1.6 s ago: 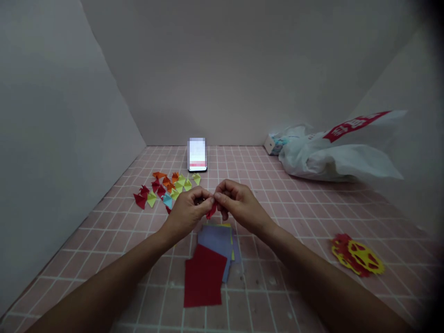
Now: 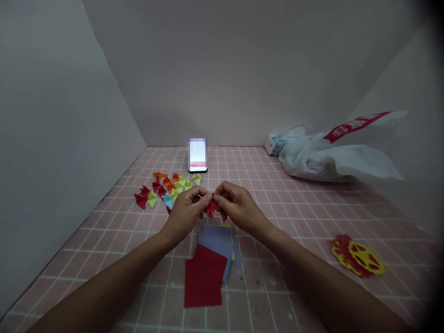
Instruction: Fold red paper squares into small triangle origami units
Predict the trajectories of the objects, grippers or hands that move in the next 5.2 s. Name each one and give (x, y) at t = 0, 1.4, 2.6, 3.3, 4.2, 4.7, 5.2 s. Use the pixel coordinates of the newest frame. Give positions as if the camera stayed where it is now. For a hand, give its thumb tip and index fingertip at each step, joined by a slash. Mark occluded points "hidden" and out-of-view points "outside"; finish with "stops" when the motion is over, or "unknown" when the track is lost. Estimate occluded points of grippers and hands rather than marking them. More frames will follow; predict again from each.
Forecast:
red folded origami paper: (212, 206) (207, 196) (212, 195) (213, 194) (212, 196) stops
left hand: (213, 194)/(213, 203) (209, 190)/(206, 191) (208, 194)/(213, 191) (211, 194)/(212, 192) (212, 190)/(212, 198) stops
right hand: (214, 197)/(217, 201) (214, 199)/(210, 197) (214, 196)/(213, 199) (216, 195)/(213, 193) (215, 189)/(217, 196) stops

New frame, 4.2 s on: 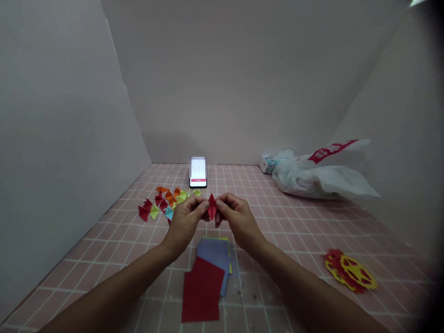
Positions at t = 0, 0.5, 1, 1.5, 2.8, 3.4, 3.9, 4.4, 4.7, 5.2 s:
left hand: (211, 201)/(211, 209) (213, 203)/(211, 210) (214, 205)/(212, 210) (216, 207)/(214, 209) (208, 206)/(211, 201) (207, 205)/(211, 199) (211, 206)/(210, 207) (212, 204)/(212, 209) (212, 202)/(209, 211) (210, 201)/(207, 208)
right hand: (214, 200)/(216, 207) (213, 202)/(217, 211) (213, 202)/(217, 209) (213, 203)/(216, 208) (219, 206)/(215, 211) (219, 206)/(216, 213) (217, 206)/(213, 205) (212, 205)/(215, 213) (211, 204)/(214, 216) (208, 208)/(213, 219)

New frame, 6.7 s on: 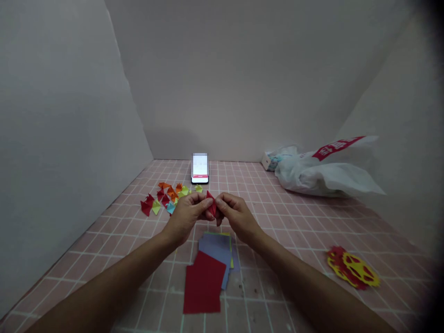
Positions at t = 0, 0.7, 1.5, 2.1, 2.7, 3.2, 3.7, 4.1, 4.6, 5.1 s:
red folded origami paper: (212, 204) (212, 206) (212, 206) (214, 212) (216, 214) (217, 210) (215, 207) (215, 207) (214, 200) (212, 201)
left hand: (215, 200)/(212, 206) (214, 198)/(212, 207) (215, 200)/(213, 208) (218, 204)/(216, 212) (219, 209)/(216, 216) (221, 210)/(217, 215) (217, 207)/(216, 197) (215, 204)/(215, 194) (213, 201)/(210, 194) (208, 198)/(206, 196)

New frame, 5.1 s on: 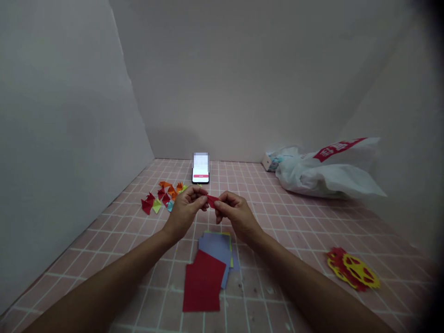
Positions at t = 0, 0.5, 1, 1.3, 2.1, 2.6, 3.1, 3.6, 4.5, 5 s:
red folded origami paper: (213, 201) (212, 201) (212, 204) (212, 206) (212, 210) (213, 208) (214, 210) (213, 210) (208, 211) (207, 211)
left hand: (209, 197)/(206, 195) (211, 196)/(210, 201) (212, 197)/(212, 203) (211, 197)/(209, 206) (211, 197)/(209, 206) (211, 197)/(210, 205) (213, 198)/(212, 207) (214, 200)/(213, 209) (209, 198)/(206, 206) (205, 197)/(205, 203)
right hand: (214, 202)/(220, 208) (213, 202)/(217, 209) (214, 202)/(217, 210) (212, 204)/(218, 212) (211, 205)/(218, 213) (213, 203)/(219, 211) (215, 201)/(216, 210) (214, 203)/(217, 213) (211, 204)/(213, 215) (206, 210)/(210, 221)

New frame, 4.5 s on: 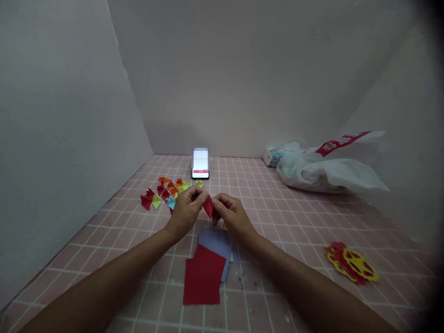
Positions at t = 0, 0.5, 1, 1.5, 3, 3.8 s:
red folded origami paper: (208, 206) (206, 206) (209, 204) (214, 200) (217, 198) (218, 200)
left hand: (209, 194)/(206, 201) (205, 192)/(205, 198) (209, 191)/(209, 201) (215, 197)/(210, 205) (220, 201)/(214, 208) (219, 207)/(214, 211)

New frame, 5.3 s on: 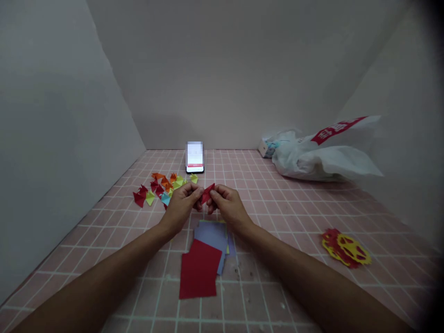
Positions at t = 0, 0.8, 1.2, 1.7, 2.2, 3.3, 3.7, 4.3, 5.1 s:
red folded origami paper: (207, 194) (207, 195) (206, 196) (207, 197) (207, 198) (206, 198) (207, 200) (207, 205) (213, 198)
left hand: (206, 188)/(203, 196) (207, 190)/(204, 197) (208, 189)/(203, 195) (208, 190)/(203, 195) (208, 191)/(204, 196) (207, 190)/(205, 198) (209, 192)/(206, 199) (210, 195)/(206, 201) (217, 200)/(212, 210)

